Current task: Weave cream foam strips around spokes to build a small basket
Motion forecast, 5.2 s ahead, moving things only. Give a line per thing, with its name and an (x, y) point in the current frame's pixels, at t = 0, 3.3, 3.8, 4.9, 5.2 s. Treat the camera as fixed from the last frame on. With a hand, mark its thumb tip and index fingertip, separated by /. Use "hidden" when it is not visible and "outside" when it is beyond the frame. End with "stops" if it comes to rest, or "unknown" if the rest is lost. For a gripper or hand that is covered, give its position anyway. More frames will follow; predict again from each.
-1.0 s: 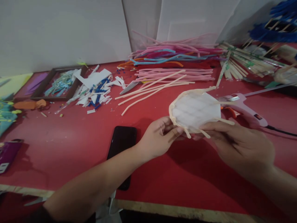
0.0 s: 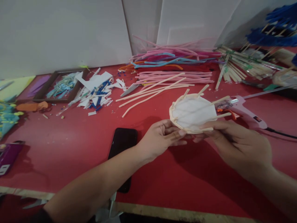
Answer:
white octagonal basket frame with spokes: (193, 113) (164, 103) (162, 101) (170, 105) (171, 106)
pink hot glue gun: (242, 108) (225, 121) (222, 132) (219, 131) (219, 129)
left hand: (198, 132)/(185, 125) (173, 114)/(164, 116) (169, 112)/(161, 113) (177, 121)/(167, 116) (178, 123)/(169, 117)
right hand: (206, 126)/(199, 129) (203, 116)/(199, 114) (208, 130)/(201, 127) (212, 132)/(210, 137) (214, 131)/(220, 138)

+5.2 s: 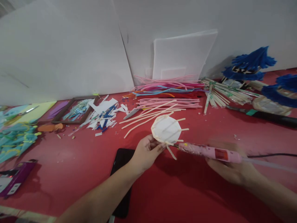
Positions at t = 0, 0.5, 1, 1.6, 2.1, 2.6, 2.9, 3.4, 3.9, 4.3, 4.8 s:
left hand: (173, 145)/(166, 139) (173, 146)/(166, 140) (173, 143)/(166, 138) (170, 142)/(166, 138) stops
right hand: (207, 154)/(214, 161) (209, 153)/(216, 160) (206, 153)/(201, 155) (206, 153)/(199, 152) (205, 153)/(200, 154) (206, 153)/(201, 157) (205, 153)/(202, 157) (206, 153)/(209, 160) (205, 152)/(210, 160) (205, 153)/(213, 162) (210, 150)/(215, 159)

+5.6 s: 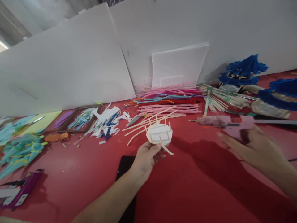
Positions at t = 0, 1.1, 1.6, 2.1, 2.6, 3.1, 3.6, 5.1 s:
white octagonal basket frame with spokes: (159, 134) (172, 141) (174, 143) (175, 143) (177, 146) (178, 145) (178, 142) (177, 138)
left hand: (166, 143)/(162, 142) (180, 156)/(172, 148) (181, 156)/(175, 153) (181, 158)/(176, 152) (182, 161)/(178, 156) (187, 168)/(180, 152) (187, 162)/(179, 150) (185, 155)/(180, 149)

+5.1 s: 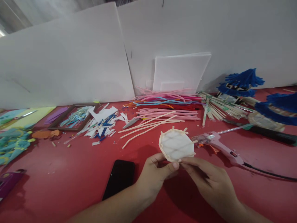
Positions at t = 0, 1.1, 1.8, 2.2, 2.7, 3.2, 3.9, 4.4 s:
white octagonal basket frame with spokes: (176, 145) (178, 145) (175, 146) (178, 149) (178, 148) (179, 146) (188, 149) (180, 147)
left hand: (184, 164)/(179, 156) (183, 161)/(177, 157) (186, 162)/(178, 155) (187, 164)/(179, 159) (189, 169)/(183, 157) (186, 164)/(177, 154) (186, 164)/(181, 152) (181, 160)/(174, 151)
right hand: (185, 161)/(178, 163) (184, 161)/(178, 162) (187, 161)/(182, 162) (181, 167)/(176, 167) (184, 164)/(178, 168) (181, 164)/(176, 166) (187, 171)/(177, 172) (194, 173)/(195, 176)

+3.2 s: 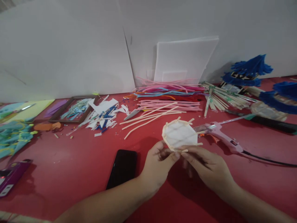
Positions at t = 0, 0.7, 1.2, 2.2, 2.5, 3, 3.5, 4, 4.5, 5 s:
white octagonal basket frame with spokes: (180, 136) (189, 138) (181, 136) (189, 141) (190, 144) (192, 140) (189, 140) (186, 141) (184, 135) (183, 136)
left hand: (187, 151)/(178, 143) (187, 151)/(181, 141) (182, 148)/(174, 141) (179, 147)/(172, 145) (181, 147)/(174, 147) (186, 155)/(180, 151) (185, 160)/(183, 154) (185, 162)/(188, 159) (182, 147)/(179, 151) (182, 148)/(179, 155)
right hand: (181, 152)/(176, 154) (187, 158)/(177, 159) (194, 160)/(195, 162) (186, 150)/(192, 160) (187, 151)/(188, 157) (192, 153)/(189, 157) unknown

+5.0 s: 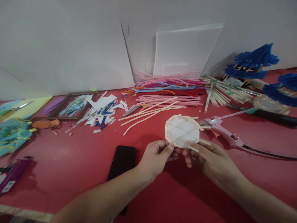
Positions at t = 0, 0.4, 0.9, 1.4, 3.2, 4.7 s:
white octagonal basket frame with spokes: (182, 131) (182, 135) (175, 130) (182, 135) hidden (186, 155)
long cream strip with bent end: (149, 117) (149, 117) (149, 117) (147, 114) (159, 125) (159, 125)
bunch of light pink pipe cleaners: (170, 76) (170, 76) (170, 76) (170, 76) (168, 80) (207, 65)
left hand: (181, 143)/(178, 150) (182, 143)/(177, 138) (172, 138)/(167, 139) (177, 146)/(177, 140) unknown
right hand: (187, 143)/(184, 148) (189, 141)/(190, 150) (185, 105)/(181, 103) (140, 116)/(139, 112) (150, 90)/(149, 85) (168, 61)/(183, 68)

